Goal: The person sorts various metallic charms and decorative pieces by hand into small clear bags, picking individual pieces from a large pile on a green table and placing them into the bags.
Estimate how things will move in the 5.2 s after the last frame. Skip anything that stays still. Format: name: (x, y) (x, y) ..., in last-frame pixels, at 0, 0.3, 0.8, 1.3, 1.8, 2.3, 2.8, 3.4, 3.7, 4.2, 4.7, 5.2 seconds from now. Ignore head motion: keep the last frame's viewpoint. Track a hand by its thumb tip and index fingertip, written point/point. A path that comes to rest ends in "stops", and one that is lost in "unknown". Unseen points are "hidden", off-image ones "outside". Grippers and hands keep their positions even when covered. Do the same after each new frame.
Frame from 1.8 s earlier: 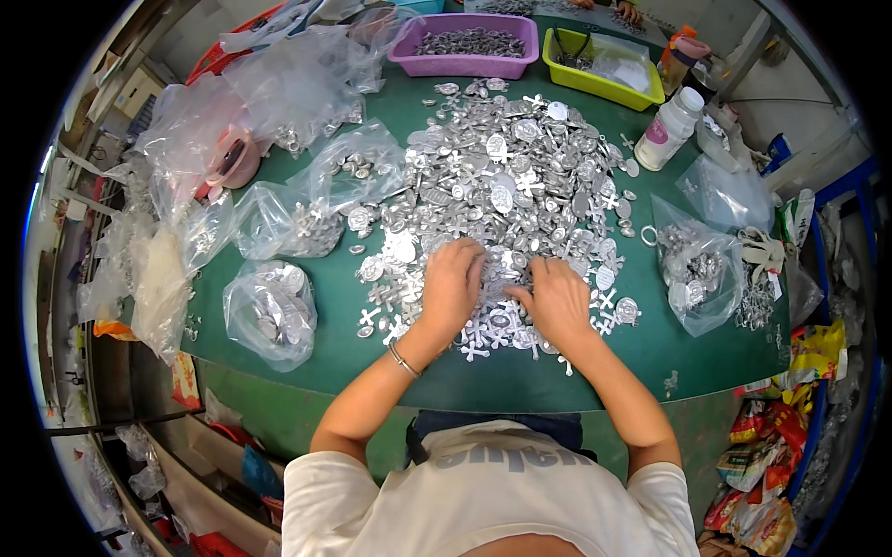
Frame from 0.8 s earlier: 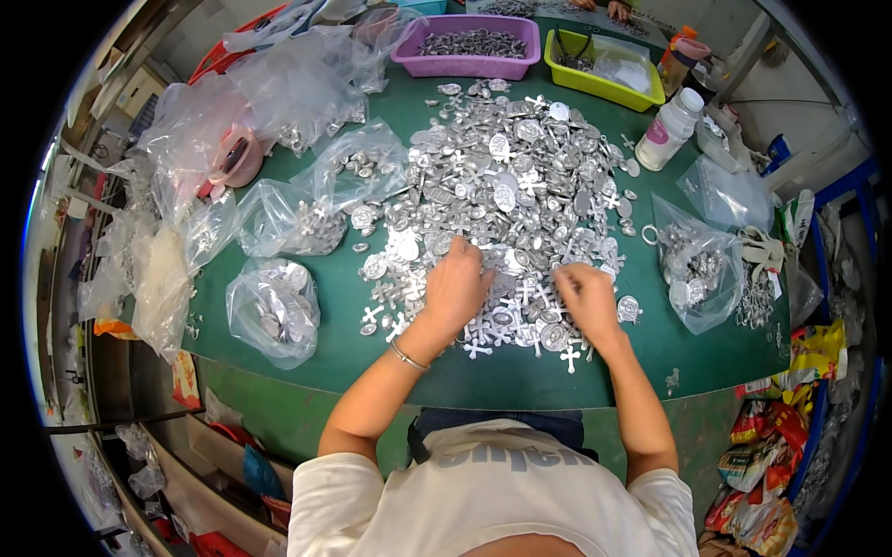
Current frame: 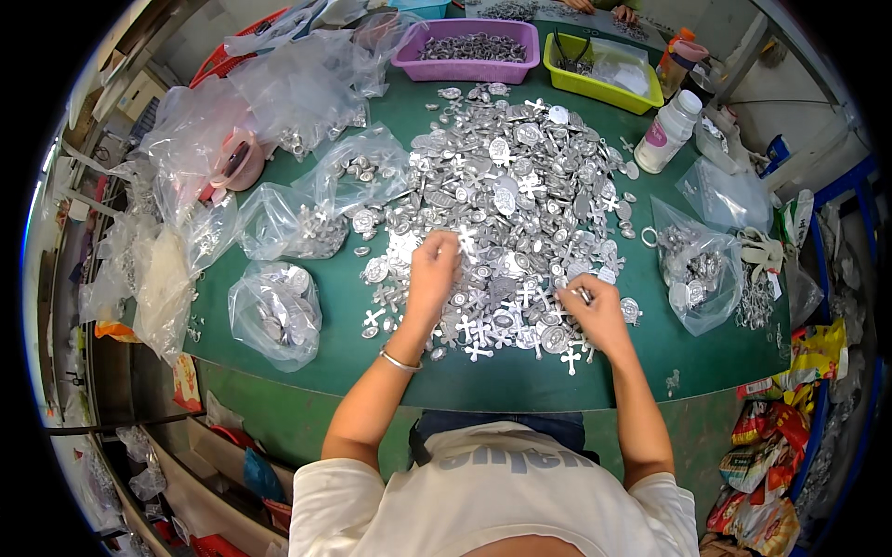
handful of silver cross charms: (461, 242) (451, 263) (447, 269) (444, 275) (446, 279) (446, 290) (451, 291) (458, 291) (460, 292) (445, 298) (450, 289) (455, 281)
handful of silver cross charms: (584, 294) (585, 303) (564, 292) (564, 290) (564, 288) (555, 294) hidden hidden hidden (575, 291) (588, 284) (600, 278)
left hand: (455, 240)/(460, 244) (442, 243)/(457, 248) (482, 294)/(476, 274) (444, 250)/(454, 258) (432, 257)/(441, 270) (473, 286)/(475, 283) (498, 305)/(484, 288) (494, 312)/(486, 293) (483, 291)/(480, 283) (442, 272)/(456, 281) (491, 294)/(482, 274) (457, 260)/(465, 257)
right hand: (563, 292)/(572, 297) (579, 282)/(569, 273) (542, 298)/(551, 293) (523, 305)/(539, 289) (536, 289)/(543, 287) (533, 292)/(540, 291) (513, 302)/(529, 288) (516, 305)/(528, 295) (514, 305)/(525, 295) (570, 267)/(565, 267) (536, 306)/(541, 299) (593, 248)/(589, 244)

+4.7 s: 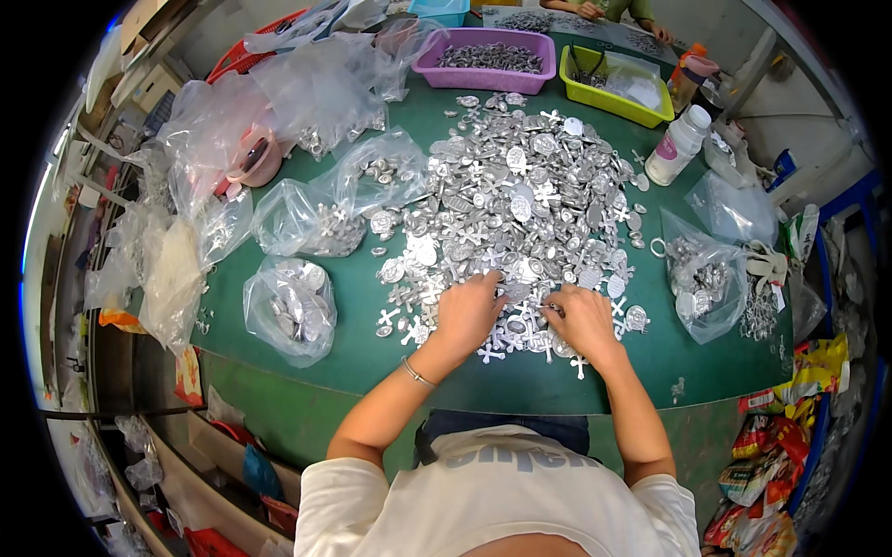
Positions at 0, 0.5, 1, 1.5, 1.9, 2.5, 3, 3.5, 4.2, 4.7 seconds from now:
handful of silver cross charms: (466, 292) (472, 284) hidden hidden hidden (549, 339) (451, 316) (290, 234) hidden hidden
handful of silver cross charms: (599, 291) (610, 286) (612, 286) (599, 269) (624, 285) hidden hidden hidden hidden hidden
left hand: (505, 299)/(496, 279) (474, 264)/(482, 261) (497, 274)/(507, 283) (556, 272)/(563, 261) (558, 247)/(562, 252) (531, 302)/(551, 308) (433, 284)/(445, 286) (279, 215)/(287, 210) (371, 255)/(368, 234) (487, 296)/(483, 271)
right hand: (548, 311)/(552, 305) (605, 256)/(600, 253) (605, 256)/(603, 258) (585, 265)/(591, 258) (628, 253)/(622, 261) (527, 332)/(539, 322) (528, 340)/(528, 320) (523, 342)/(519, 339) (534, 313)/(535, 297) (502, 315)/(503, 305)

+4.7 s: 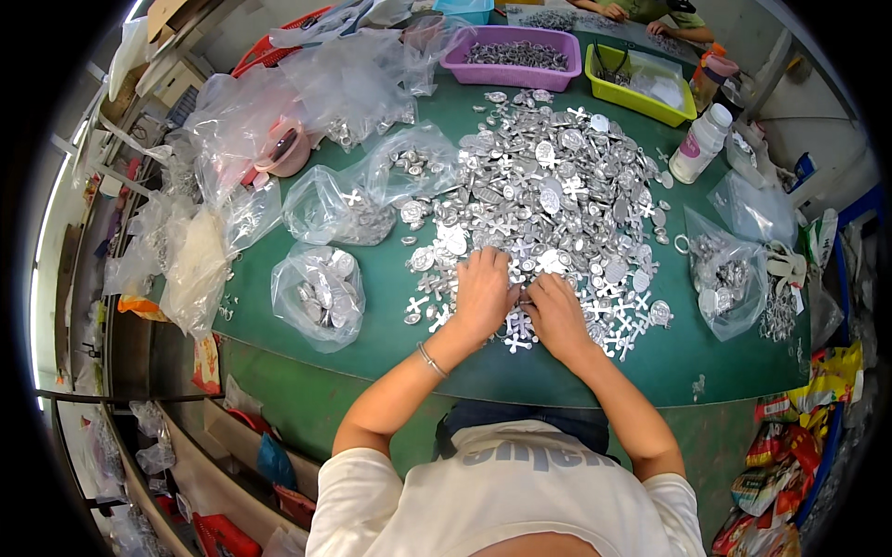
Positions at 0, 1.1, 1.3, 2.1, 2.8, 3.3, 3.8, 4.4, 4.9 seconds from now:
handful of silver cross charms: hidden (475, 254) (461, 277) (470, 254) (466, 276) (463, 292) (452, 299) (458, 305) hidden
handful of silver cross charms: hidden (595, 278) (591, 284) (600, 286) (608, 288) hidden hidden (565, 324) (586, 315)
left hand: (514, 288)/(511, 262) (469, 238)/(477, 234) (485, 272)/(482, 270) (490, 254)/(492, 253) (490, 311)/(490, 294) (479, 286)/(480, 279) (476, 298)/(478, 298) (469, 297)/(468, 295) (465, 301)/(469, 300)
right hand: (528, 306)/(530, 297) (603, 258)/(592, 262) (567, 280)/(563, 284) (575, 300)/(570, 286) (619, 260)/(604, 260) (524, 342)/(523, 321) (535, 321)/(537, 313) (553, 303)/(542, 299) (506, 330)/(512, 311)

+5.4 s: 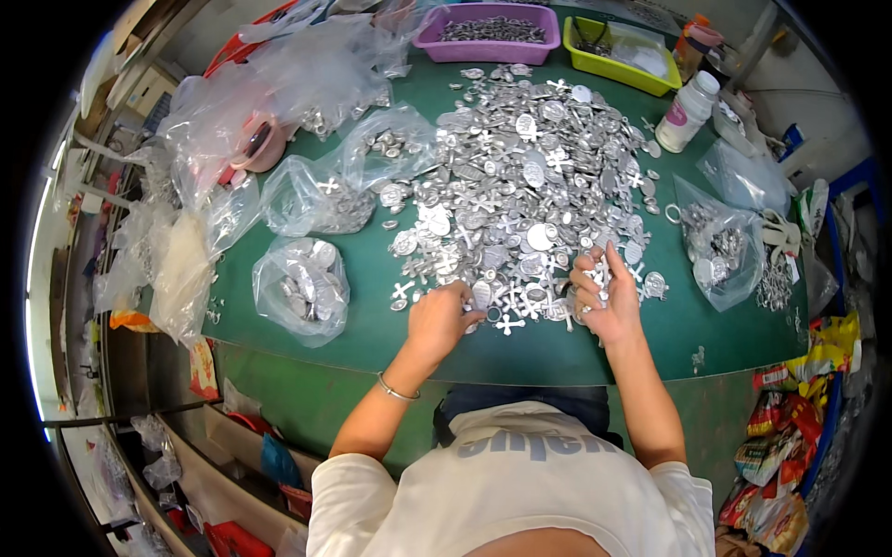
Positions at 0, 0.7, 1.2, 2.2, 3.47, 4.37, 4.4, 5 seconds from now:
handful of silver cross charms: hidden (528, 351) (531, 331) (547, 349) hidden hidden hidden hidden
left hand: (482, 314)/(465, 301) (534, 305)/(560, 302) (528, 306)/(544, 304) (552, 313)/(564, 325) (281, 186)/(302, 188) (446, 287)/(444, 262) (444, 284)/(440, 260) (429, 276)/(421, 265)
right hand: (609, 243)/(598, 253) (516, 353)/(521, 329) (608, 294)/(600, 279) (595, 269)/(589, 260) (591, 293)/(588, 292) (526, 311)/(523, 283) (519, 306)/(515, 278) (473, 272)/(464, 262)

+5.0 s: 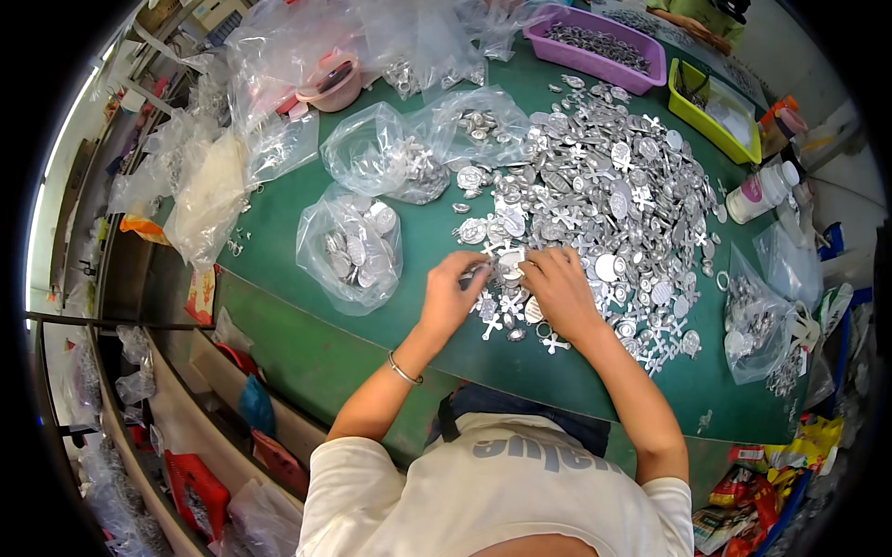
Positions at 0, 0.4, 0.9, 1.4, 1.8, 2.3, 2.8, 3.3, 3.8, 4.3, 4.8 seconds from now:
handful of silver cross charms: (468, 276) (471, 262) (467, 264) (462, 264) (457, 264) (452, 264) (445, 266) (451, 252) (457, 238) (473, 230) (490, 222)
handful of silver cross charms: hidden (578, 270) (568, 274) hidden hidden hidden (580, 256) (546, 248) (606, 245) (600, 233) (595, 221)
left hand: (485, 271)/(481, 258) (484, 266)/(480, 252) (486, 264)/(488, 261) (479, 271)/(466, 259) (471, 278)/(463, 252) (466, 270)/(460, 257) (447, 245)/(457, 236) (493, 253)/(480, 243) (483, 230)/(483, 235) (517, 219)/(527, 217) (533, 212)/(542, 200)
right hand: (531, 281)/(526, 268) (573, 254)/(570, 255) (546, 265)/(550, 264) (543, 256)/(554, 243) (538, 261)/(546, 251) (538, 255)/(551, 251) (581, 232)/(574, 239) (533, 244)/(538, 238) (605, 208)/(592, 216) (587, 231)/(575, 214) (603, 213)/(599, 208)

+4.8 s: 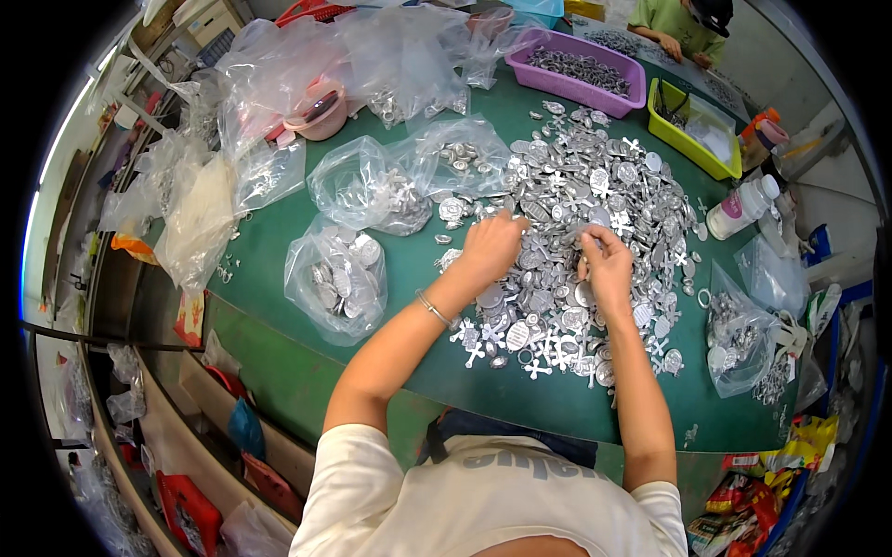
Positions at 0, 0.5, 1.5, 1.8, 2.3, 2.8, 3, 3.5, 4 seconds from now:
handful of silver cross charms: (471, 253) (487, 244) (510, 249) (490, 255) (491, 260) (492, 265) (493, 267) (488, 268) hidden
handful of silver cross charms: (574, 248) (569, 237) (583, 256) (586, 255) (594, 250) (613, 254) (613, 257) (604, 230) (608, 266)
left hand: (514, 240)/(523, 228) (494, 214)/(502, 214) (529, 236)/(527, 236) (515, 256)/(513, 253) (522, 281)/(506, 265) (515, 275)/(502, 264) (513, 265)/(500, 259) (499, 243)/(503, 247) (505, 246)/(519, 228)
right hand: (582, 239)/(578, 234) (554, 236)/(556, 224) (571, 259)/(576, 247) (574, 250)/(577, 248) (569, 250)/(569, 245) (612, 222)/(602, 220) (605, 221)/(598, 216) (580, 220)/(586, 218) (615, 231)/(604, 237)

